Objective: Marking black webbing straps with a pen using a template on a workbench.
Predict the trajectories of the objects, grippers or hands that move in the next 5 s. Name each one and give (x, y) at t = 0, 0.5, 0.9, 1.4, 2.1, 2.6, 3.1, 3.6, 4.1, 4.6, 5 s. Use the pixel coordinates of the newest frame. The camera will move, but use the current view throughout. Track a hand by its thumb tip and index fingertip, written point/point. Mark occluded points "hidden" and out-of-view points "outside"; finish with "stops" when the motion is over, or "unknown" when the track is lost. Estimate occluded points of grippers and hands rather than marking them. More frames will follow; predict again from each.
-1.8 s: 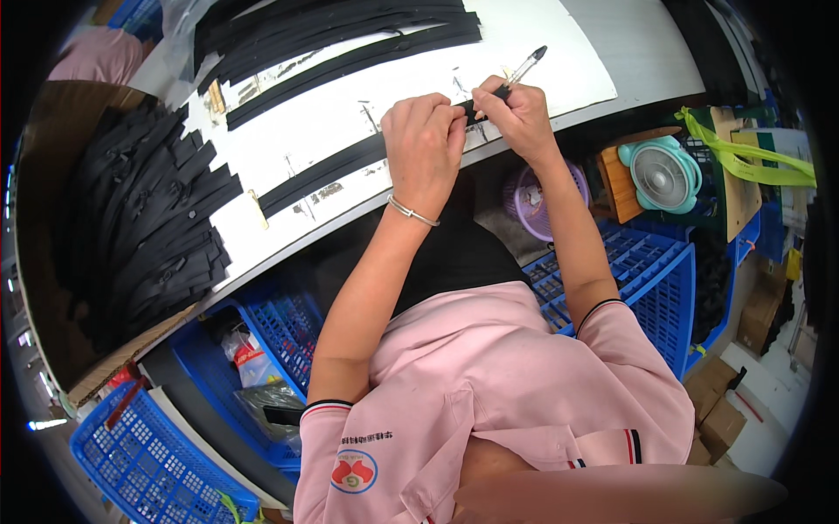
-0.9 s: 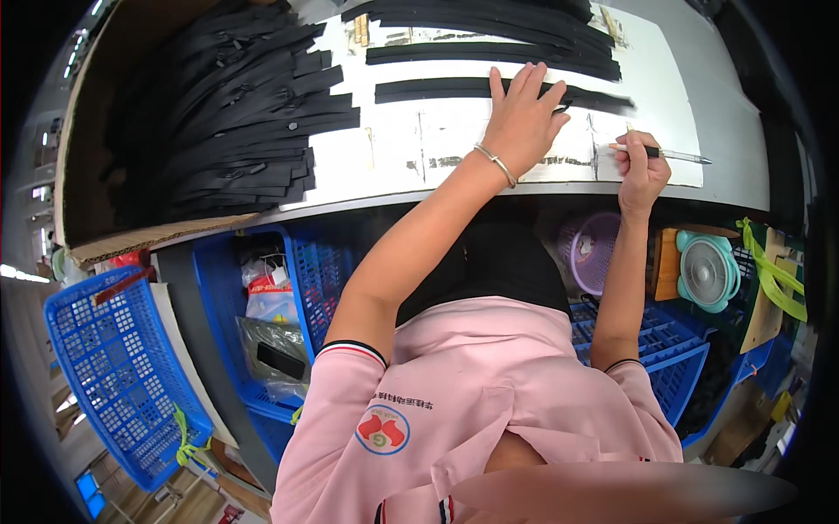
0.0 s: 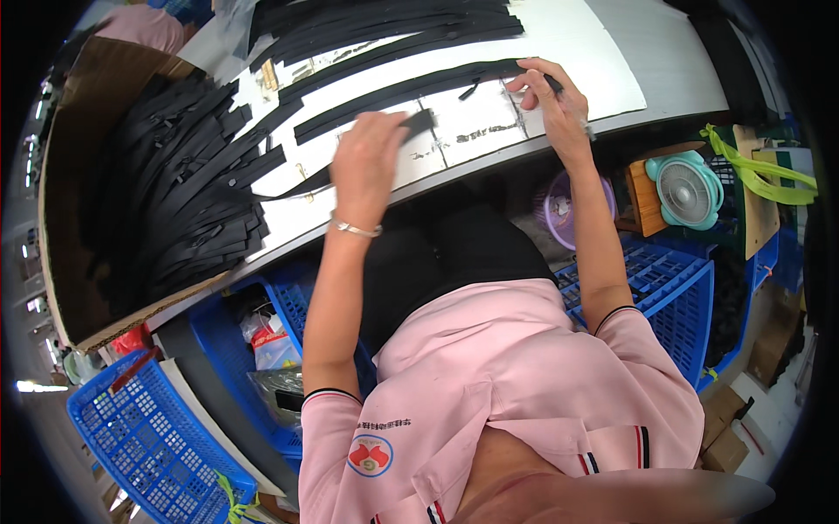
clear pen with black grip: (561, 94) (534, 165) (567, 147) (554, 125) (395, 118) (390, 124) (479, 86) (480, 89) (473, 94) (519, 89) (559, 70)
black zippered strap: (328, 176) (391, 147) (428, 125) stops
left hand: (399, 130)/(397, 118) (448, 129)/(448, 116) (392, 173)/(372, 151) (374, 187)/(342, 165) unknown
right hand: (527, 74)/(517, 64) (523, 127)/(515, 106) (558, 110)/(554, 96) (500, 98)/(491, 85) (358, 141)/(364, 141) (358, 152)/(367, 155) (431, 100)/(428, 107) (442, 100)/(443, 107) (439, 109)/(440, 117) (481, 99)/(473, 110) (526, 71)/(519, 82)

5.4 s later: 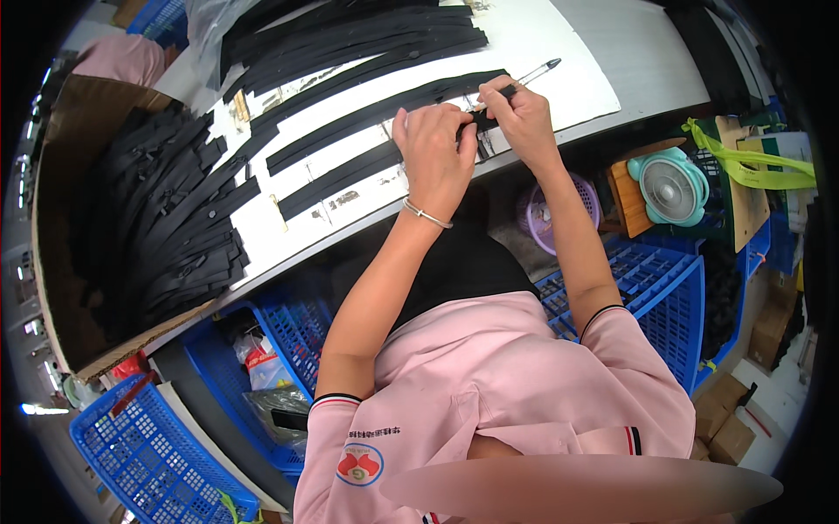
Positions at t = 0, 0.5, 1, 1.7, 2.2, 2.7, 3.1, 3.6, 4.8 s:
clear pen with black grip: (519, 83) (514, 89) (505, 90) (553, 90) (546, 89) (543, 87) (519, 114) (541, 163) (370, 139)
black zippered strap: (384, 110) (384, 110) (384, 110) (364, 73) (374, 77) stops
black zippered strap: (396, 151) (396, 151) (396, 151) (378, 95) stops
black zippered strap: (197, 196) (197, 196) (197, 196) (197, 196) (196, 200) (212, 199) (331, 190) (392, 157) (394, 156)
left hand: (472, 129)/(469, 121) (468, 128)/(466, 124) (467, 127)/(464, 123) (442, 102)/(429, 78) (251, 150)/(241, 144) (237, 137)/(237, 137) (410, 131)/(406, 127) (375, 153)/(368, 133) (357, 213)/(321, 187)
right hand: (483, 89)/(480, 97) (482, 94)/(481, 102) (478, 106)/(478, 113) (516, 91)/(507, 96) (508, 90)/(501, 98) (503, 88)/(496, 97) (486, 101)/(482, 89) (519, 129)/(515, 110) (331, 162)/(332, 160)

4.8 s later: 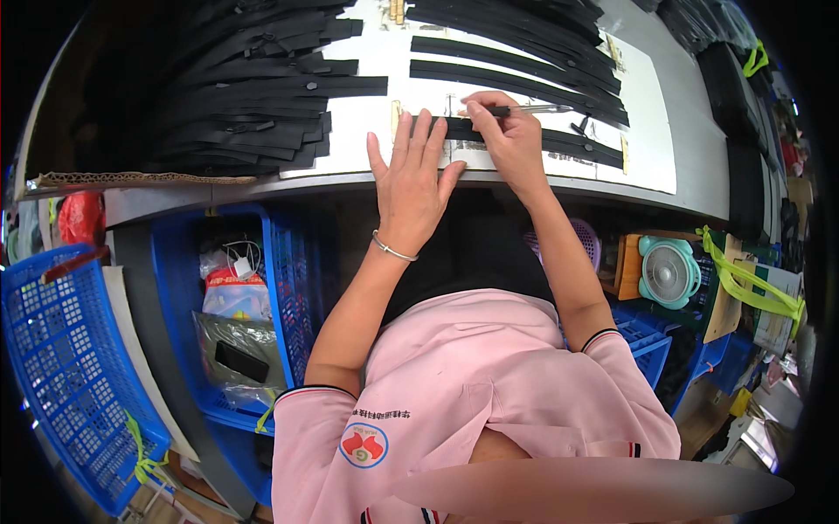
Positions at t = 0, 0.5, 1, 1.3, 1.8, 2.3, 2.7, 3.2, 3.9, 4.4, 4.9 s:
clear pen with black grip: (516, 110) (502, 112) (499, 115) (494, 115) (581, 126) (573, 127) (570, 128) (584, 132) (627, 139) (616, 139) (618, 142)
left hand: (456, 166)/(439, 123) (459, 168)/(437, 123) (459, 168)/(437, 123) (459, 168)/(439, 123) (454, 168)/(434, 121) (517, 183)/(513, 136) (511, 183)/(509, 138) (506, 181)/(507, 137) (569, 161)/(573, 144) (574, 152)/(578, 144) (575, 153)/(578, 145)
right hand: (471, 107)/(466, 106) (458, 115)/(461, 120) (458, 122)/(457, 130) (457, 127)/(458, 134) (547, 119)/(539, 124) (539, 118)/(533, 123) (536, 127)/(531, 134) (551, 133)/(543, 140) (599, 130)/(591, 132) (591, 130)/(587, 135) (592, 139)/(586, 145)

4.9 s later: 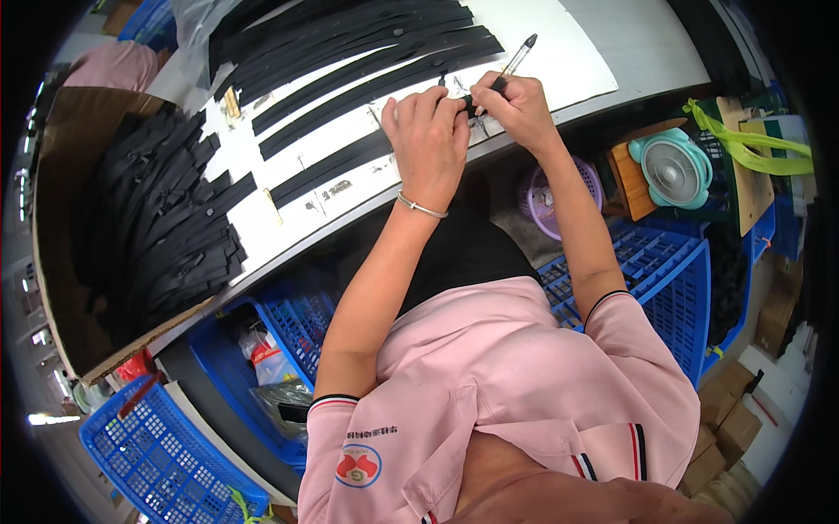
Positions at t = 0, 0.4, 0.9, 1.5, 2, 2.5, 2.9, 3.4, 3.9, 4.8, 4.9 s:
clear pen with black grip: (507, 73) (525, 71) (540, 69) (531, 68) (488, 124) (540, 150) (545, 142) (383, 129) (355, 130) (354, 139) (376, 128)
black zippered strap: (375, 89) (375, 89) (359, 60) stops
black zippered strap: (385, 141) (387, 140) (366, 93) stops
black zippered strap: (186, 229) (186, 229) (186, 229) (186, 241) (324, 178) (383, 137) stops
left hand: (462, 118)/(459, 108) (461, 130)/(457, 108) (414, 101)/(403, 71) (249, 190)/(241, 184) (422, 138)/(415, 116) (390, 179)/(363, 145) (350, 205)/(301, 184) (354, 201)/(304, 184) stops
right hand: (473, 91)/(475, 99) (486, 88)/(484, 96) (500, 75)/(493, 79) (488, 75)/(483, 80) (456, 110)/(453, 87) (515, 114)/(515, 89) (525, 104)/(519, 87) (333, 146)/(332, 142) (317, 155)/(328, 155) (326, 166)/(333, 168) (341, 148)/(341, 155)

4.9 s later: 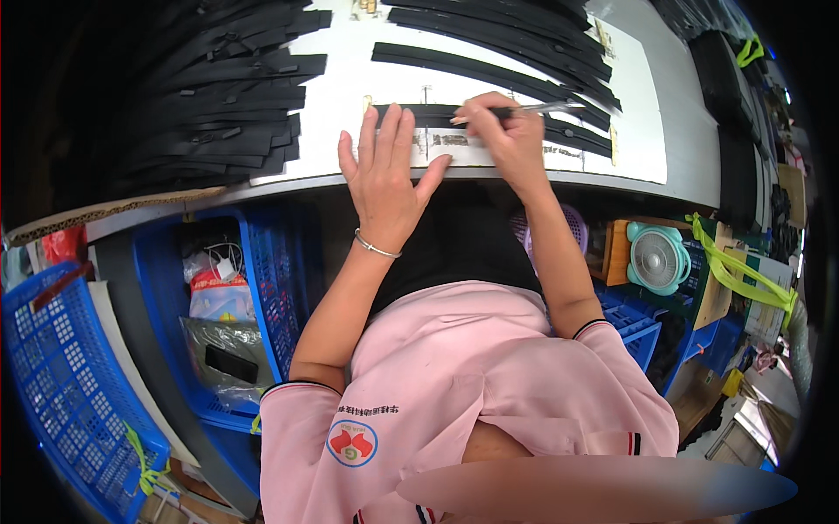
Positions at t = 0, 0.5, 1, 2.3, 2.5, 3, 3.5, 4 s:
clear pen with black grip: (518, 111) (568, 116) (565, 117) (620, 133) (615, 129) (609, 131) (605, 129) (628, 145)
black zippered strap: (501, 76) (501, 76) (501, 76) (501, 76) (501, 76) (501, 76) (501, 76) (498, 43)
black zippered strap: (498, 121) (498, 121) (498, 121) (498, 121) (498, 121) (498, 121) (498, 121) (495, 56)
left hand: (444, 160)/(408, 118) (456, 159)/(433, 113) (501, 140)/(505, 123) (534, 137)/(537, 123) (564, 137)/(566, 129) (562, 139)/(566, 130) (562, 138)/(564, 130) (553, 76)/(564, 49)
right hand: (473, 107)/(465, 113) (530, 103)/(523, 109) (526, 103)/(523, 110) (594, 115)/(583, 122) (588, 114)/(578, 120) (584, 116)/(577, 122) (581, 124)/(576, 132) (597, 128)/(587, 139)

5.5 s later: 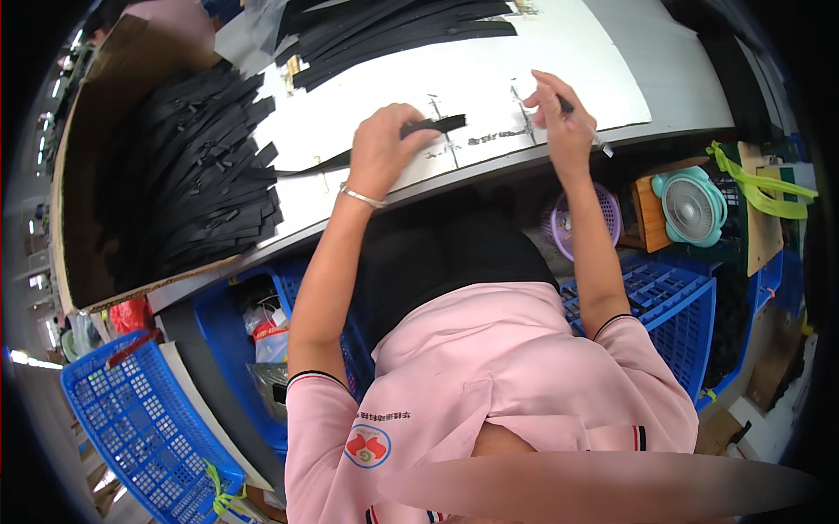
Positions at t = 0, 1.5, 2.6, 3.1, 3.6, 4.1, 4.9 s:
clear pen with black grip: (577, 118) (576, 151) (417, 122) (414, 123) (503, 94) (495, 97) (486, 103)
black zippered strap: (343, 160) (446, 130) stops
left hand: (432, 133)/(415, 123) (399, 182)/(375, 150) unknown
right hand: (536, 92)/(534, 79) (556, 120)/(558, 98) (379, 139)/(389, 143) (384, 149)/(392, 155) (464, 102)/(461, 110) (456, 106)/(458, 113) (459, 121)/(460, 130)

